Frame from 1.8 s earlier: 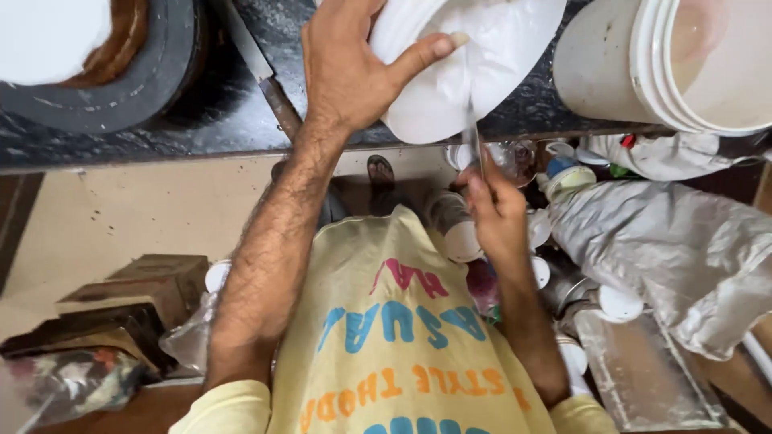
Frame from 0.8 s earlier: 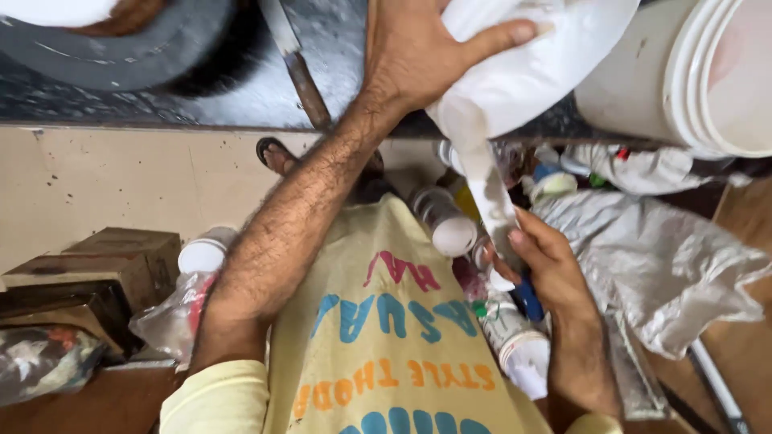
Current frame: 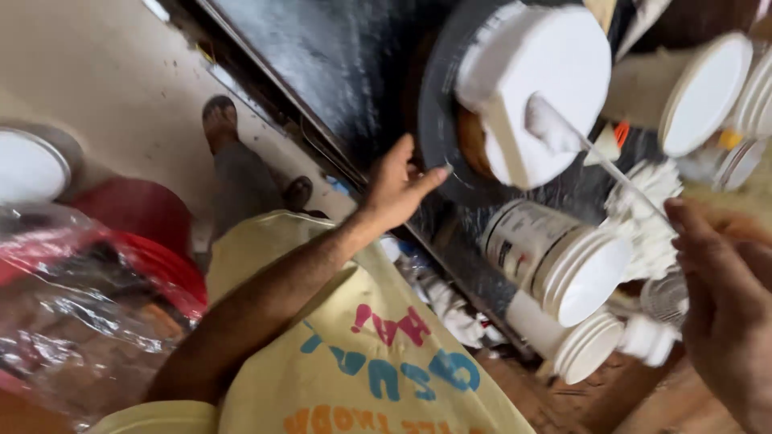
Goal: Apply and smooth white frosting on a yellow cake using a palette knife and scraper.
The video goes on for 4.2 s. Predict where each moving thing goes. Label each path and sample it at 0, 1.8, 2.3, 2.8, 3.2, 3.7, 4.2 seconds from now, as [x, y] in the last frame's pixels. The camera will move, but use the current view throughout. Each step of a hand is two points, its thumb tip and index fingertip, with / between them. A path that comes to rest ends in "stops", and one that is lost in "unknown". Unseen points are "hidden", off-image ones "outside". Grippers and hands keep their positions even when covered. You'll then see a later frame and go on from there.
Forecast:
blue-handled palette knife: [633, 187] hidden [631, 407] [541, 341] [547, 321] [543, 347] [543, 380]
white labeled frosting bucket: [557, 259] [557, 259] [601, 254] [608, 337] [607, 326] [590, 316] [616, 300]
dark round cake turntable: [507, 102] [510, 102] [442, 95] stops
round white-frosted cake: [537, 94] [540, 99] [445, 89] stops
left hand: [445, 170]/[437, 149] [441, 109]/[432, 100] [578, 269]/[543, 252] [599, 343]/[608, 309] [602, 327]/[600, 296] [578, 335]/[591, 303] [615, 299]/[587, 279]

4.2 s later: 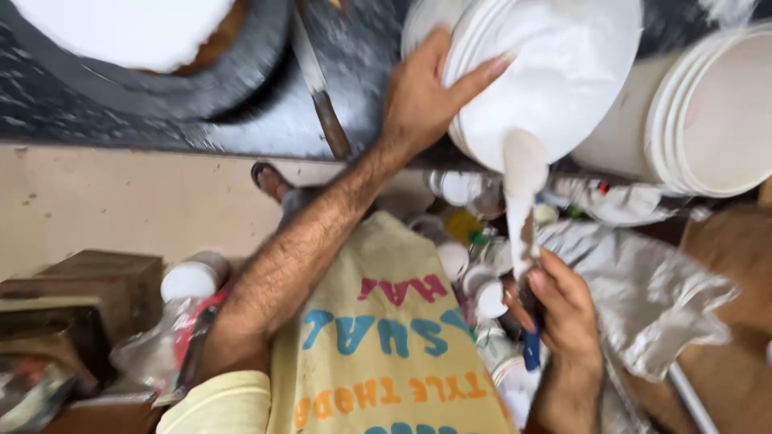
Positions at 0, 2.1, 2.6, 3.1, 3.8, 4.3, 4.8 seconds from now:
blue-handled palette knife: [522, 239] hidden hidden outside [582, 201] [616, 247] [544, 261]
white labeled frosting bucket: [525, 66] [478, 155] [478, 155] [554, 60] [636, 133] hidden hidden
dark round cake turntable: [139, 30] [226, 84] [217, 35] stops
round white-frosted cake: [127, 22] [220, 79] [205, 17] stops
left hand: [499, 68]/[452, 74] [219, 93]/[225, 86] [227, 120]/[230, 102] [533, 65]/[475, 63] [660, 136]/[629, 79] unknown

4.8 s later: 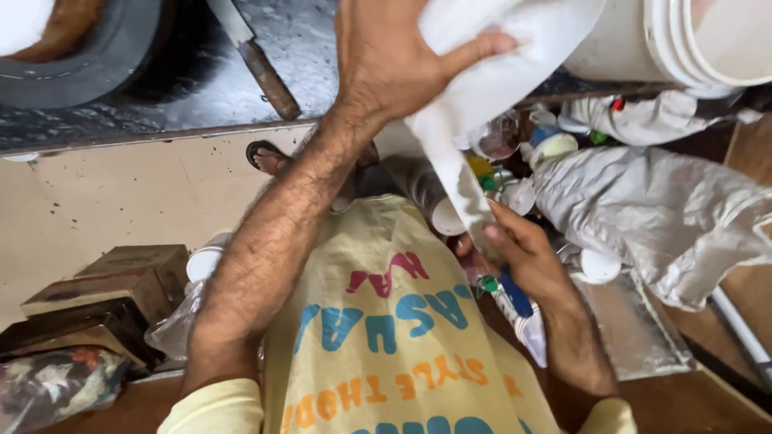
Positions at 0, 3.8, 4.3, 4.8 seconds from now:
blue-handled palette knife: [473, 215] [713, 74] [745, 91] [606, 103]
right hand: [487, 231]/[476, 200] [733, 128]/[710, 111] [741, 149]/[771, 98] [613, 126]/[597, 103]

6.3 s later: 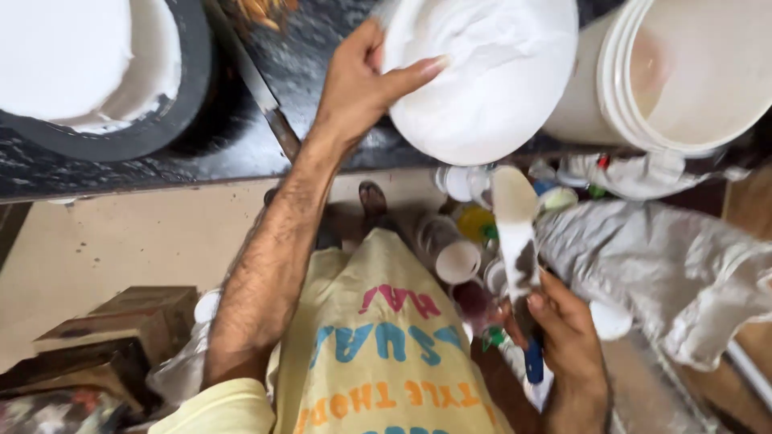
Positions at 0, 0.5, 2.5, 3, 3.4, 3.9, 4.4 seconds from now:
blue-handled palette knife: [523, 268] [502, 207] hidden hidden hidden [81, 79] outside
white labeled frosting bucket: [476, 66] [485, 38] stops
dark round cake turntable: [84, 54] [84, 54] [105, 54] [51, 84] [73, 68] [32, 38] outside
round white-frosted cake: [70, 51] [70, 51] [93, 52] [32, 80] [52, 60] [9, 29] outside
left hand: [442, 78]/[402, 64] [301, 163]/[288, 115] [162, 104]/[152, 91] [104, 114]/[102, 109] [85, 71]/[87, 63] [95, 101]/[123, 92] [49, 24]/[69, 25]
right hand: [533, 297]/[516, 273] [504, 256]/[491, 211] unknown

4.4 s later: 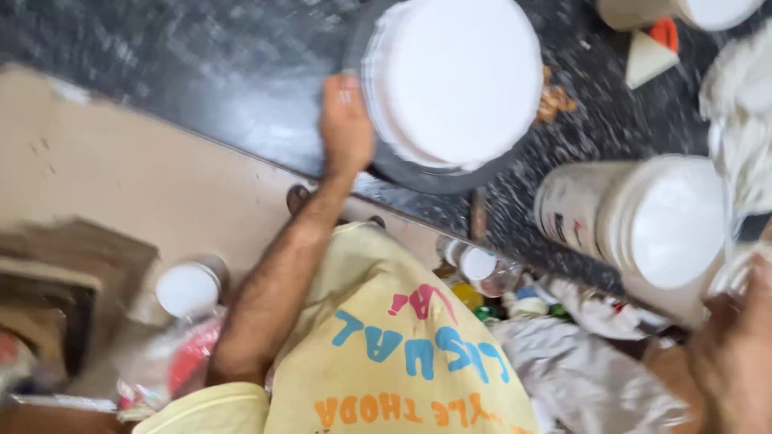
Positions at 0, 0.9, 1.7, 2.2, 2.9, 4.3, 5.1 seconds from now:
blue-handled palette knife: [742, 247] [684, 280] [642, 250] [574, 130] [563, 150] [523, 180] [551, 164]
dark round cake turntable: [437, 96] [427, 79] [478, 97] [462, 102] [466, 105] [463, 109] [474, 118]
round white-frosted cake: [456, 80] [418, 64] [485, 86] [470, 91] [474, 95] [469, 100] [482, 109]
left hand: [349, 79]/[349, 79] [329, 71]/[336, 75] [406, 175]/[396, 166] [353, 87]/[358, 91] [373, 139]/[370, 136] [428, 251]/[429, 209] [373, 179]/[369, 154]
right hand: [718, 308]/[742, 266] [692, 304]/[671, 313] [621, 289]/[634, 259] [564, 178]/[580, 145] [545, 197]/[559, 165] [524, 227]/[528, 193] [542, 214]/[550, 185]

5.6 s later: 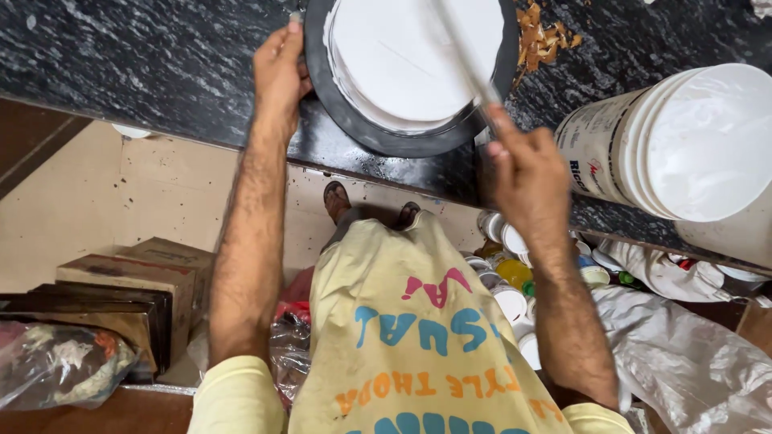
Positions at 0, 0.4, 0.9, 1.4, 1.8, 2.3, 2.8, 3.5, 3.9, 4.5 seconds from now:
blue-handled palette knife: [485, 92] [480, 110] [472, 105] [422, 127] [501, 91] [466, 121] [498, 106] [494, 104] [465, 118] [471, 160]
dark round cake turntable: [410, 54] [410, 51] [411, 52] [424, 52] [418, 56] [423, 51] [418, 53] [419, 60] [417, 52] [449, 60]
round white-frosted cake: [415, 42] [418, 47] [417, 47] [434, 41] [427, 46] [430, 42] [428, 46] [429, 51] [427, 45] [455, 44]
left hand: [294, 27]/[307, 27] [414, 197]/[406, 160] [410, 195]/[407, 152] [388, 163]/[380, 130] [326, 86]/[328, 71] [377, 132]/[369, 124] [375, 129]/[374, 131] [329, 82]/[338, 95] [434, 200]/[423, 167] [409, 179]/[402, 145]
right hand: [490, 150]/[487, 115] [492, 159]/[493, 125] [485, 158]/[485, 122] [456, 170]/[451, 132] [504, 145]/[512, 108] [476, 168]/[473, 135] [502, 162]/[506, 126] [501, 159]/[505, 122] [473, 167]/[473, 128] [513, 217]/[497, 170]

